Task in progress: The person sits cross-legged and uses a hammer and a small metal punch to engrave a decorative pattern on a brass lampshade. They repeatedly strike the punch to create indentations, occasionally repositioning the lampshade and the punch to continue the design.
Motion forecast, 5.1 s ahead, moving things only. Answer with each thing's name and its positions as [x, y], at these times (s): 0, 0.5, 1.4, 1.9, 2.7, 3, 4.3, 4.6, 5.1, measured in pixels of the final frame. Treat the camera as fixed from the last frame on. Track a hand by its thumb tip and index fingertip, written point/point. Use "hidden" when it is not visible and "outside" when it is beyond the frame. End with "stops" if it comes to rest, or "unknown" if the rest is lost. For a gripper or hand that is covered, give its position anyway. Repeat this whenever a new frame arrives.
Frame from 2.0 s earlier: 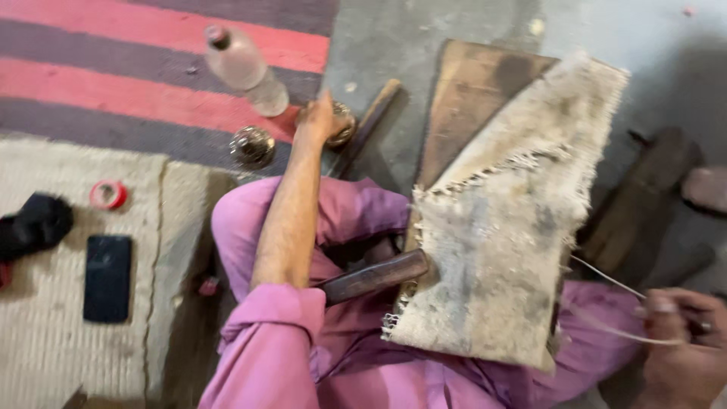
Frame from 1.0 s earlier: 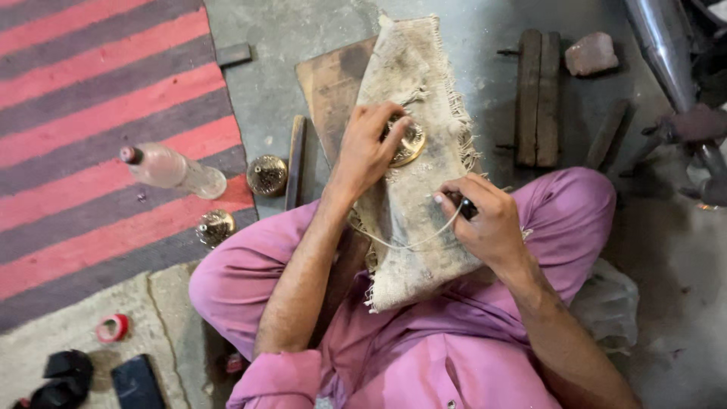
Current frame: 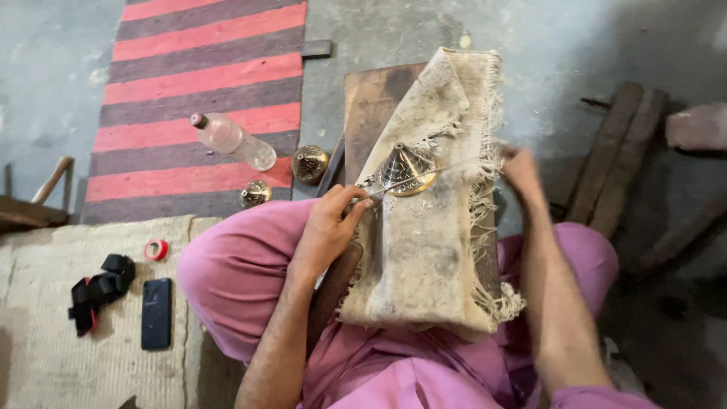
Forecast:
conical engraved brass lampshade: [407, 170] [407, 170] [414, 166] [413, 168] [388, 174] stops
dark wooden mallet stick: [332, 292] [332, 292] [332, 292] [332, 292] [338, 271] [313, 268] [275, 144] [269, 131] [260, 128]
small metal punch: hidden hidden hidden hidden [452, 148] [436, 150] [391, 155] stops
thin white cord: [423, 175] [424, 172] [420, 170] [425, 180] [362, 187] stops
left hand: [368, 203]/[364, 196] [355, 186]/[361, 178] [401, 198]/[392, 170] [399, 199]/[394, 183] [346, 290]/[336, 246] [321, 247]/[336, 234] [294, 178]/[277, 127] [291, 139]/[303, 101] [297, 128]/[316, 102]
right hand: [481, 142]/[480, 142] [480, 131]/[476, 120] [455, 201]/[451, 193] [471, 200]/[468, 192] [456, 152]/[455, 138] [432, 153]/[442, 139] [384, 162]/[389, 146] stops

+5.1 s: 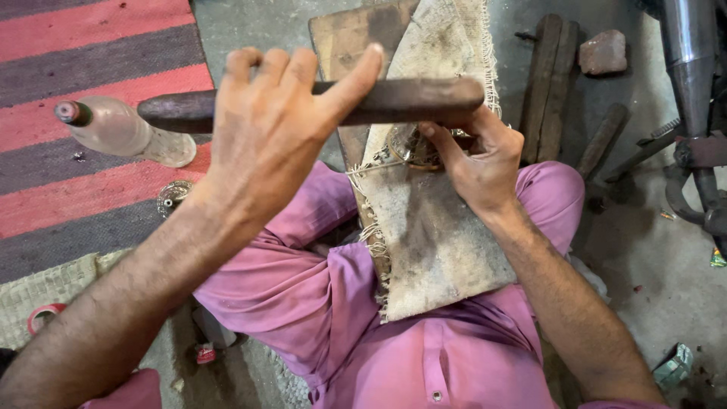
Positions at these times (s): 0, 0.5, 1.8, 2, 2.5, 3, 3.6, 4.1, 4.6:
dark wooden mallet stick: [312, 105] [326, 108] [314, 92] [333, 93] [328, 88] [334, 96] [362, 63] [344, 92] [362, 79]
left hand: [324, 97]/[369, 52] [319, 109]/[359, 57] [304, 90]/[354, 44] [315, 114]/[352, 43] [319, 85]/[372, 31] [308, 128]/[333, 53] [330, 104]/[358, 11] [320, 105]/[370, 39] [322, 83]/[374, 40]

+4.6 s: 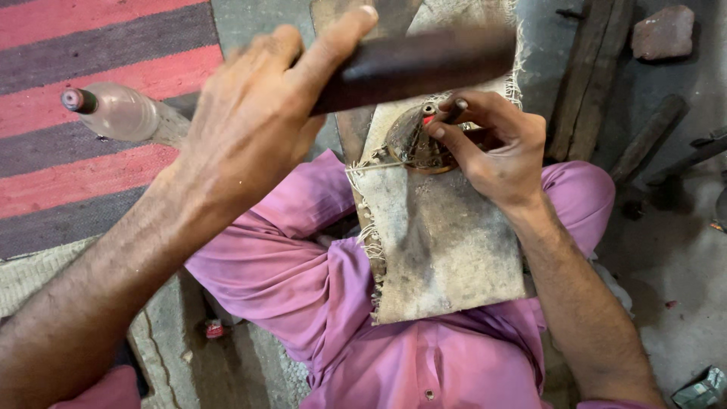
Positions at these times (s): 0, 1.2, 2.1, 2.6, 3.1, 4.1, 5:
dark wooden mallet stick: [341, 80] [308, 67] [272, 62] [357, 76] [346, 58] [392, 53] [380, 39]
small metal punch: [450, 114] [453, 113] [466, 96] [464, 106] [457, 107] [455, 107] [448, 107]
left hand: [307, 79]/[361, 31] [303, 66]/[363, 11] [292, 62]/[348, 9] [321, 127]/[336, 38] [307, 84]/[354, 5] [319, 68]/[375, 15] [325, 66]/outside
right hand: [434, 126]/[444, 101] [441, 124]/[442, 100] [453, 106]/[457, 86] [452, 120]/[454, 97] [445, 119]/[449, 94] [444, 121]/[449, 93] [444, 120]/[443, 101]

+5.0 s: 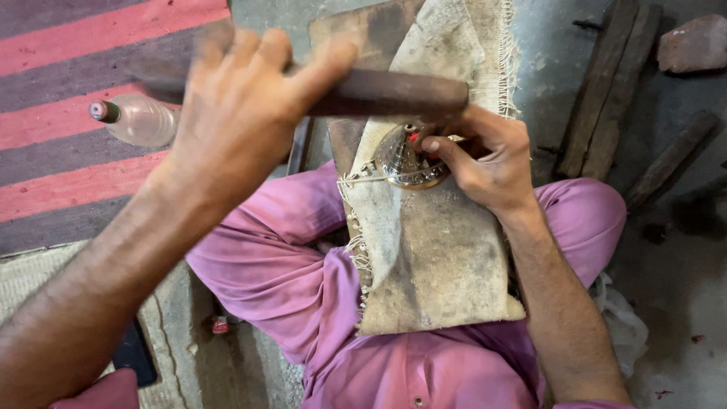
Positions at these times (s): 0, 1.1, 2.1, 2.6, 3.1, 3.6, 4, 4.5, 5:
conical engraved brass lampshade: [411, 157] [411, 157] [433, 143] [417, 150] [412, 156] stops
dark wooden mallet stick: [301, 87] [291, 71] [308, 282] [308, 282] [310, 269] [208, 204] [220, 192] [189, 190] [231, 175]
small metal punch: [433, 128] [436, 123] [532, 92] [481, 129] [440, 133] [443, 132] stops
left hand: [300, 92]/[345, 26] [298, 77]/[360, 16] [462, 174]/[409, 98] [423, 190]/[425, 112] [332, 289]/[330, 256] [278, 150]/[293, 108] [292, 134]/[320, 87] [289, 125]/[311, 81] [287, 124]/[316, 76]
right hand: [429, 141]/[427, 122] [430, 138]/[431, 115] [530, 92]/[537, 75] [472, 136]/[482, 104] [428, 143]/[438, 117] [428, 140]/[438, 117] [424, 137]/[435, 114] stops

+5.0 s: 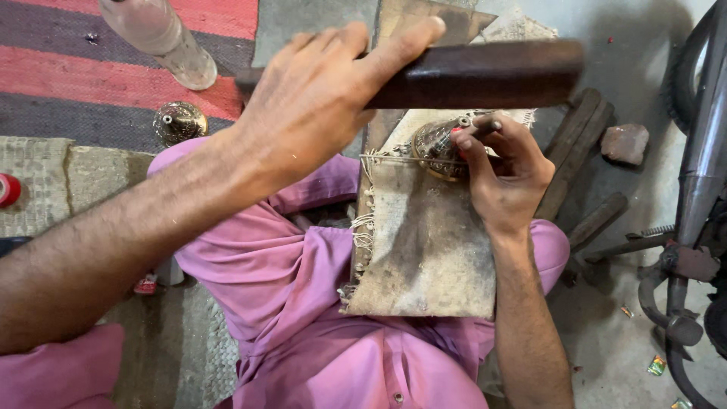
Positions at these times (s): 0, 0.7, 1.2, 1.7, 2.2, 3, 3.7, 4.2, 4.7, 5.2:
dark wooden mallet stick: [403, 78] [398, 69] [475, 53] [401, 78] [404, 61] [408, 54] [449, 43] [483, 40] [435, 32] [495, 38]
left hand: [363, 73]/[426, 35] [356, 82]/[417, 20] [394, 56]/[449, 32] [351, 107]/[394, 43] [367, 67]/[429, 29] [375, 58]/[430, 32] [377, 42]/[444, 19] [384, 62]/[454, 6] [365, 51]/[420, 15] [389, 83]/[437, 11]

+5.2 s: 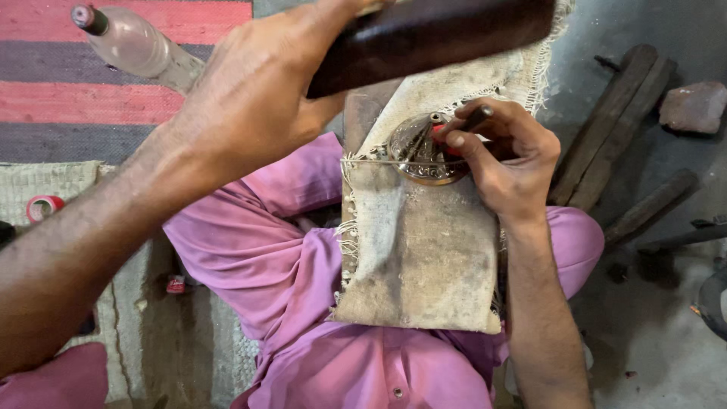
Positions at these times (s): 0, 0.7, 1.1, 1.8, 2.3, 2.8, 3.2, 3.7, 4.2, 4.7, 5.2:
dark wooden mallet stick: [369, 50] [373, 47] [362, 51] [329, 43] [389, 25] [399, 14] [360, 36] [344, 40] [384, 26] [334, 29] [348, 18]
small metal punch: [471, 123] [466, 122] [465, 121] [449, 124] [468, 112] [463, 115] [463, 109] [467, 109] [462, 110] [451, 113] [460, 109]
left hand: [341, 88]/[372, 1] [336, 57]/[386, 6] [338, 49]/[386, 14] [340, 30]/[385, 4] [344, 54]/outside [342, 35]/outside [320, 64]/outside [327, 66]/outside [349, 40]/outside [345, 31]/outside [343, 16]/outside
right hand: [452, 133]/[463, 109] [450, 133]/[464, 103] [449, 135]/[460, 104] [448, 130]/[453, 110] [453, 120]/[462, 100] [449, 124]/[455, 103] [454, 122]/[455, 101] [450, 120]/[455, 104] [448, 120]/[454, 102] [447, 123]/[452, 108] [447, 123]/[450, 101]

